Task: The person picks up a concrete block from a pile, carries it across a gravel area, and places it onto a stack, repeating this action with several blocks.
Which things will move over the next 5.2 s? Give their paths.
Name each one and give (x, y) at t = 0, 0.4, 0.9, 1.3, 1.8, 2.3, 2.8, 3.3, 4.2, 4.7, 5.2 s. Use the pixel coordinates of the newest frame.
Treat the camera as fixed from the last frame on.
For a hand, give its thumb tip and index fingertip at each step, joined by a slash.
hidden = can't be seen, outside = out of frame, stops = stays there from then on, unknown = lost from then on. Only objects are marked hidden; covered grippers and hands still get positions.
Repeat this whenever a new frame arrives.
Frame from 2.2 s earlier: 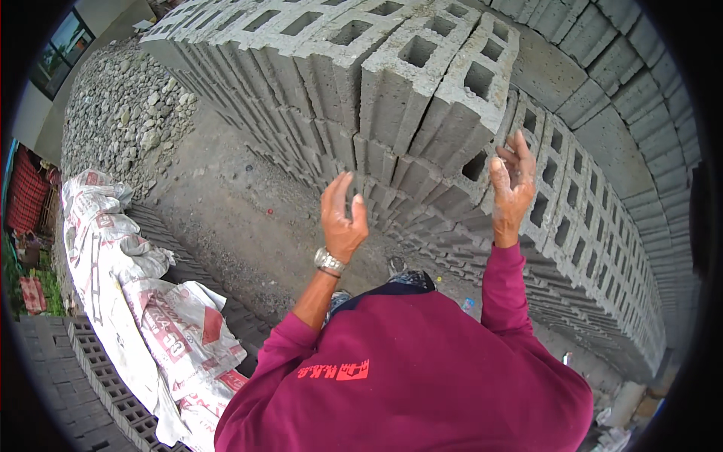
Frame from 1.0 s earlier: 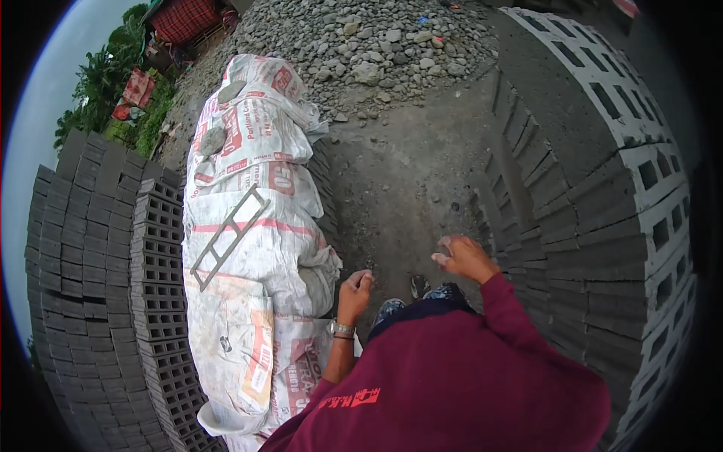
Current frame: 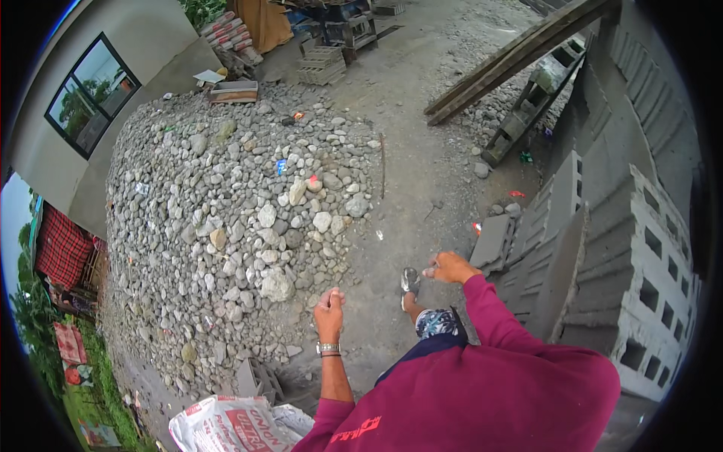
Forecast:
left hand: (337, 294)/(339, 293) (340, 283)/(345, 289) (357, 145)/(356, 153) (377, 88)/(376, 94) (379, 83)/(378, 84) (382, 30)/(383, 33) (392, 22)/(393, 25) (387, 14)/(388, 17) outside/(375, 1) (368, 0)/(367, 2) (375, 8)/(371, 10)
right hand: (429, 275)/(435, 266) (419, 171)/(421, 168) (460, 146)/(458, 150) (459, 114)/(457, 118) (429, 36)/(431, 39) (444, 31)/(446, 36) (443, 16)/(443, 19) (422, 1)/(424, 4) outside (395, 1)/(397, 3) (389, 10)/(392, 14)

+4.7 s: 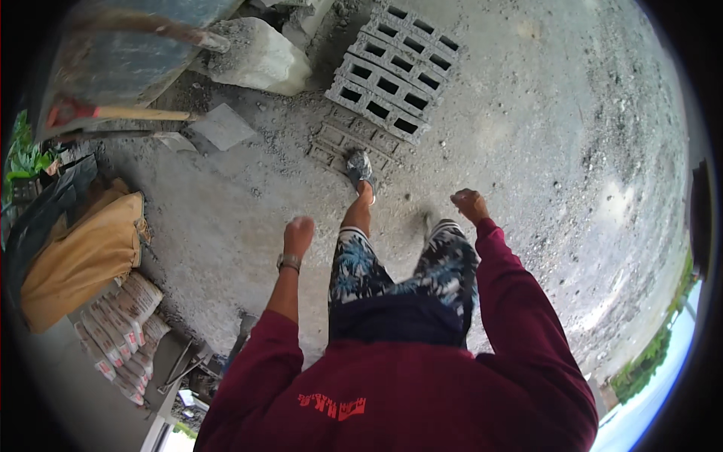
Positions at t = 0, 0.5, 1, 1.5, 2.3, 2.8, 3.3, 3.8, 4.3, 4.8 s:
gray three-hole concrete block: (376, 111) (376, 111) (369, 122) (388, 141) (415, 103) (410, 114) (476, 192) (445, 303) (435, 383) (446, 438)
left hand: (310, 219)/(308, 226) (335, 100)/(316, 92) (330, 102)/(313, 96) (340, 140)/(329, 141) (356, 109)/(344, 112) (355, 109)/(346, 106) (393, 179)/(383, 178) (408, 246)/(384, 233) (452, 350)/(453, 336) (483, 418)/(488, 417)
right hand: (450, 198)/(455, 196) (404, 140)/(412, 146) (406, 141)/(410, 151) (440, 162)/(446, 170) (470, 110)/(469, 127) (464, 104)/(452, 110) (544, 211)/(526, 205) (489, 341)/(481, 333) (429, 411)/(431, 399) outside/(408, 446)

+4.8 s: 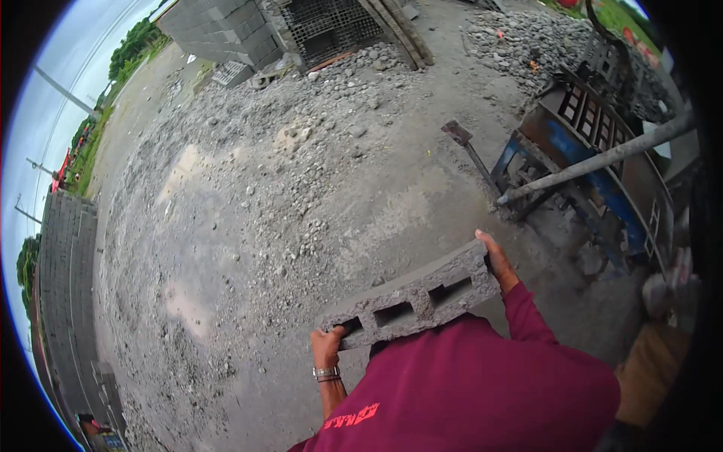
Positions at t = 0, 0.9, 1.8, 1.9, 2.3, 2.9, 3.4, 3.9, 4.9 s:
gray three-hole concrete block: (404, 304) (384, 55) outside outside outside outside outside outside outside
left hand: (341, 328)/(333, 334) (337, 65)/(334, 69) outside outside outside outside outside outside outside
right hand: (480, 232)/(470, 242) (452, 37)/(447, 46) outside/(490, 1) outside outside outside outside outside outside

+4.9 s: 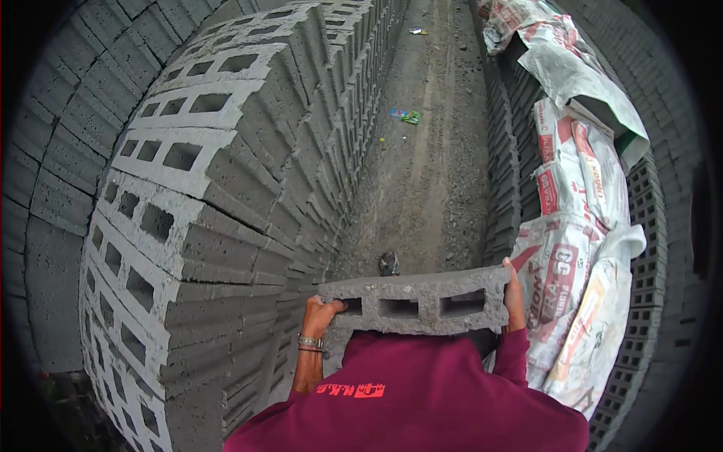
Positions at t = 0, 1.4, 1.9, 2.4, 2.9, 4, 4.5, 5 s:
gray three-hole concrete block: (409, 303) (406, 29) outside (302, 12) (303, 12) (282, 16) (310, 22) (310, 22)
left hand: (344, 302)/(332, 308) (460, 98)/(462, 106) (391, 22)/(407, 26) (376, 13)/(382, 26) (378, 22)/(368, 54) (349, 16)/(330, 36) (457, 161)/(459, 172) (434, 232)/(435, 242)
right hand: (509, 260)/(495, 264) outside/(342, 21) (238, 8)/(226, 35) (225, 33)/(219, 58) (234, 24)/(226, 43) (215, 27)/(213, 44) (335, 3)/(332, 11) (380, 188)/(371, 186)

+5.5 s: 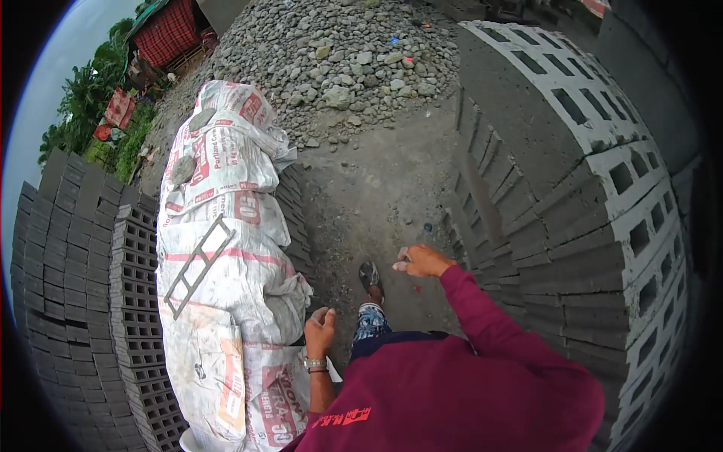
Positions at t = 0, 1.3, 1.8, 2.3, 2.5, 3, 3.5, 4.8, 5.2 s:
left hand: (332, 311)/(328, 310) (384, 82)/(383, 88) (462, 31)/(460, 36) (484, 30)/(482, 33) (483, 27)/(483, 30) (511, 17)/(508, 19) (537, 15)/(536, 17) (550, 7)/(549, 9) (549, 5)/(548, 6)
right hand: (398, 267)/(405, 260) (474, 82)/(474, 86) (511, 83)/(508, 86) (535, 56)/(535, 59) (548, 42)/(547, 45) (553, 37)/(553, 40) (571, 48)/(570, 50) (578, 29)/(579, 31) (571, 11)/(571, 12)

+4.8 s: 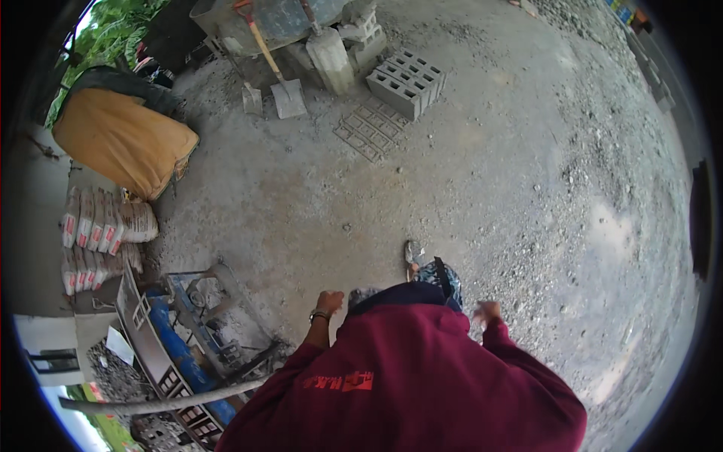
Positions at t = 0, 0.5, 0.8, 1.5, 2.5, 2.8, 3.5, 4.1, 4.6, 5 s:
gray three-hole concrete block: (392, 96) (392, 96) (392, 96) (392, 96) (393, 94) (399, 85) (413, 78) (404, 82) (399, 72) (420, 125)
left hand: (342, 291)/(341, 296) (344, 209)/(343, 218) (335, 108)/(335, 114) (363, 74)/(357, 78) (370, 84)/(361, 82) (376, 73)/(369, 72) (385, 67)/(382, 67) (378, 65)/(374, 65) (392, 50)/(388, 50) (434, 83)/(432, 73)
right hand: (473, 305)/(474, 308) (456, 117)/(456, 123) (468, 160)/(474, 162) (429, 93)/(430, 101) (417, 109)/(419, 113) (426, 104)/(430, 107) (456, 93)/(449, 104) (448, 102)/(437, 108) (429, 121)/(417, 122) (399, 207)/(400, 214)

